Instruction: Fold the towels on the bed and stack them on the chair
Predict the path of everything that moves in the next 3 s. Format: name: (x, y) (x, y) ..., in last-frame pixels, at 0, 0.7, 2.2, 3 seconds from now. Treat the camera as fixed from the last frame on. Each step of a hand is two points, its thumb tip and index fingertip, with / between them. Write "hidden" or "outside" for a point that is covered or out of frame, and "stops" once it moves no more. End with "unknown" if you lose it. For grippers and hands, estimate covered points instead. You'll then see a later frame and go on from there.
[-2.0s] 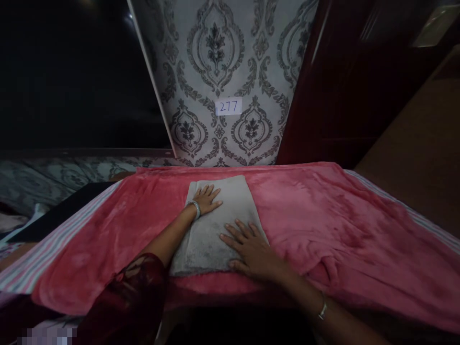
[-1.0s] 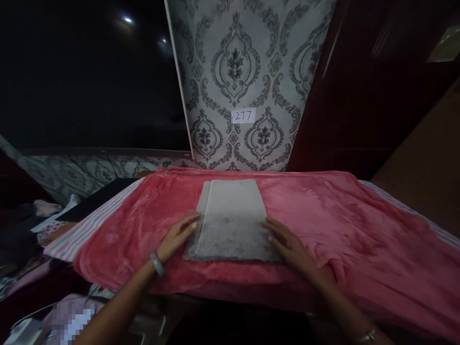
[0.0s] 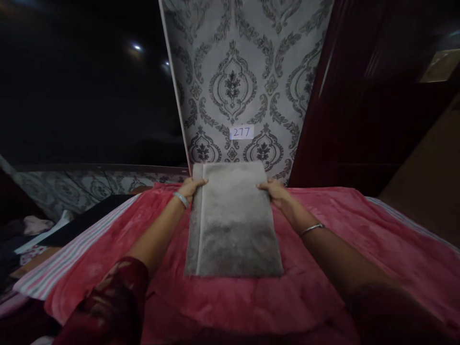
folded grey towel: (233, 217) (242, 260) stops
left hand: (210, 180)/(208, 179) (188, 268)/(201, 257) (244, 337)/(259, 331) (192, 270)/(194, 259)
right hand: (255, 189)/(254, 184) (303, 282)/(285, 259) (224, 275)/(213, 256) (307, 290)/(303, 263)

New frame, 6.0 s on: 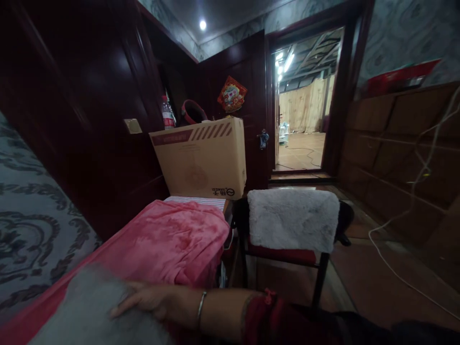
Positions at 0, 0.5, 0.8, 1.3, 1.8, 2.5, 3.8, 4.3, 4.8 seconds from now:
folded grey towel: (90, 311) (254, 220) (296, 193) (295, 206) (295, 207) (295, 209) (271, 228) stops
right hand: (97, 313)/(96, 306) (294, 185)/(278, 172) (331, 174)/(322, 167) (327, 181)/(322, 173) (324, 181)/(318, 178) (294, 205)/(288, 181) (224, 288)/(205, 273) (137, 318)/(130, 302) (144, 314)/(138, 302)

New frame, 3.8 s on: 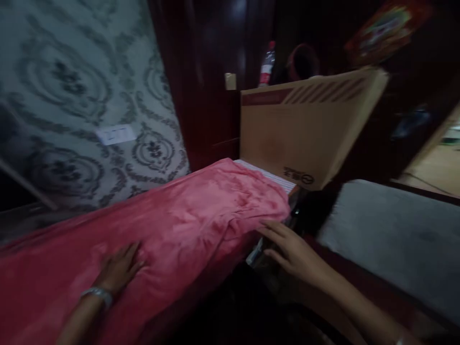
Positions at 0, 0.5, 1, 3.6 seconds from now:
pink fleece blanket: (133, 249) (133, 249) (133, 249) (144, 247)
right hand: (269, 249)/(256, 228) (199, 222)/(197, 212) (203, 224)/(201, 215) (255, 194)/(253, 190)

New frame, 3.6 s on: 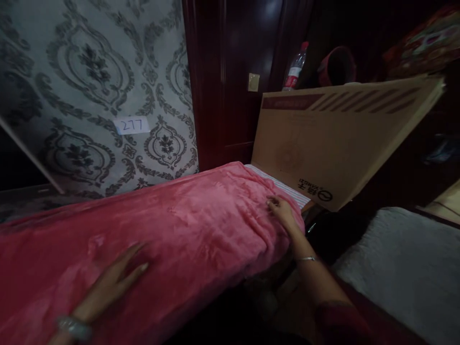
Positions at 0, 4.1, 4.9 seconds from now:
pink fleece blanket: (144, 249) (177, 260) (144, 253)
left hand: (144, 262)/(146, 247) (15, 313)/(4, 302) (107, 262)/(105, 249)
right hand: (267, 203)/(265, 198) (211, 220)/(209, 212) (262, 193)/(262, 192)

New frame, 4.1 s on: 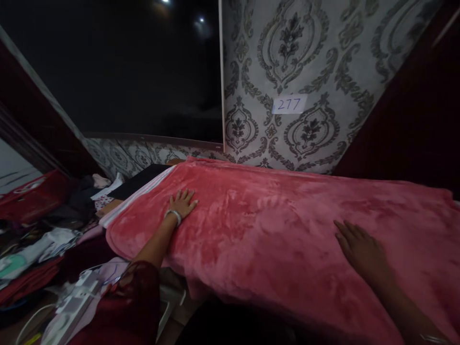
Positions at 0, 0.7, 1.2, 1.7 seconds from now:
pink fleece blanket: (277, 240) (254, 214) (261, 208) (264, 211)
left hand: (199, 200)/(196, 191) (235, 203)/(234, 193) (231, 206)/(236, 193) (231, 208)/(234, 194)
right hand: (340, 234)/(337, 222) outside outside outside

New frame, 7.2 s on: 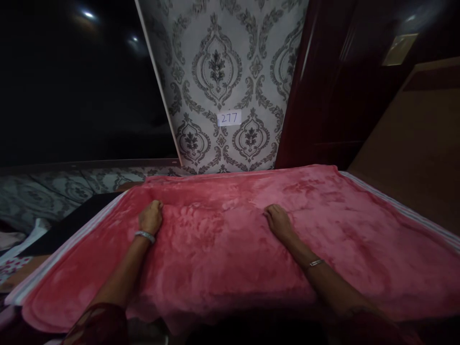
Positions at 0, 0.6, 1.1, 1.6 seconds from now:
pink fleece blanket: (234, 235) (240, 237) (241, 239) (252, 241)
left hand: (160, 206)/(163, 207) (171, 221)/(168, 222) (165, 221)/(161, 225) (163, 240)/(160, 240)
right hand: (266, 211)/(265, 216) (273, 216)/(270, 219) (279, 216)/(273, 216) (284, 225)/(279, 222)

